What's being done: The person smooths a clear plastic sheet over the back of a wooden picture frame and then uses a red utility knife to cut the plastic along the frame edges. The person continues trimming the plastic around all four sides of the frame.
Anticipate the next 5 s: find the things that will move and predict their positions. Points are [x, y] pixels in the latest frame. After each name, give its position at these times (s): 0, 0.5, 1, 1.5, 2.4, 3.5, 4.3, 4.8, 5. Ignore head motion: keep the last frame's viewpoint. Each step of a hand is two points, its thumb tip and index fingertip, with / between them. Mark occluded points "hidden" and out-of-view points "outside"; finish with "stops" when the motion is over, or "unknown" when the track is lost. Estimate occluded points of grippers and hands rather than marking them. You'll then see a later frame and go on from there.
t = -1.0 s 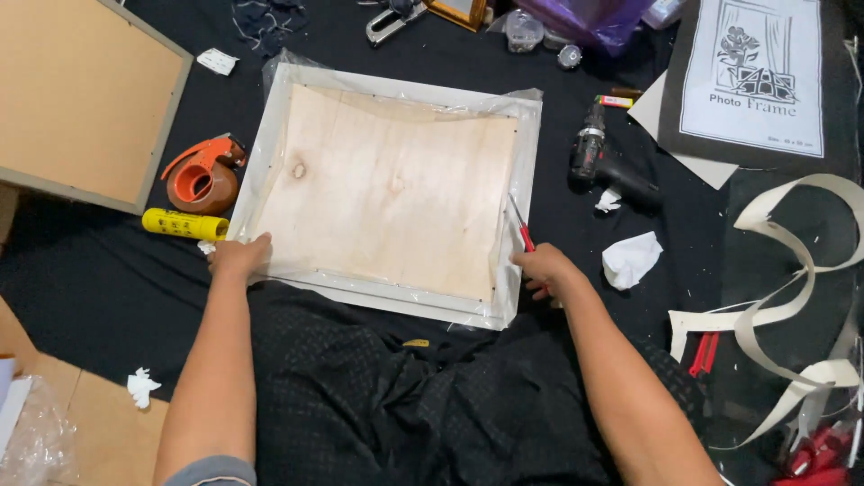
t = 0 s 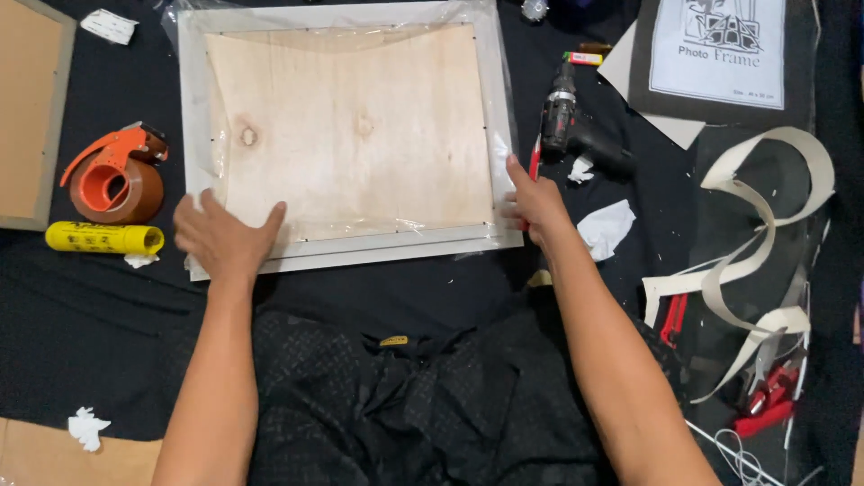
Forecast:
red utility knife: [535, 162] [550, 247] [472, 281] [469, 260] [436, 261] [399, 267] [368, 277] [327, 283] [313, 284]
clear plastic sheet: [348, 135] [344, 145] [349, 139] [353, 137] [370, 146] [356, 145] [347, 151] [335, 153] [330, 153]
left hand: [279, 204]/[205, 193] [481, 251]/[471, 202] [486, 213]/[489, 206] [483, 221]/[488, 213] [466, 229]/[457, 175] [418, 229]/[424, 220] [361, 236]/[368, 230] [354, 226]/[360, 238] [361, 222]/[363, 237]
right hand: [508, 157]/[519, 184] [561, 245]/[550, 243] [462, 284]/[463, 282] [465, 265]/[463, 265] [431, 264]/[425, 269] [392, 272]/[391, 279] [362, 283]/[364, 294] [341, 288]/[344, 291] [320, 291]/[324, 293]

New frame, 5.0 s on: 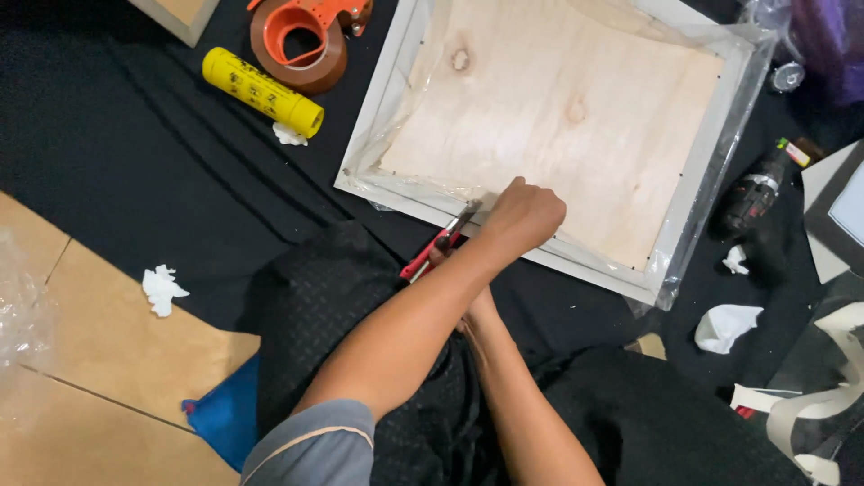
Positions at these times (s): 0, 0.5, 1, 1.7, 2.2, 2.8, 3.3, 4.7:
white picture frame with plywood back: [556, 124] [556, 124] [556, 124] [556, 124] [556, 124] [556, 124] [551, 106] [551, 124]
red utility knife: [439, 243] hidden hidden [377, 217] [368, 221] [386, 172] [741, 271] outside
clear plastic sheet: [556, 131] [552, 133] [554, 134] [547, 135] [548, 130] [543, 132] [546, 113] [550, 108]
left hand: [543, 214]/[539, 231] [502, 197]/[504, 201] [460, 173]/[463, 185] [467, 181]/[473, 191] [480, 161]/[487, 177] [485, 123]/[497, 119] [455, 87]/[394, 65] [537, 233]/[523, 247]
right hand: [447, 254]/[444, 256] [425, 249]/[421, 249] [412, 246]/[411, 251] [352, 227]/[358, 237] [369, 225]/[374, 234] [416, 229]/[413, 230] [710, 279]/[708, 272] outside

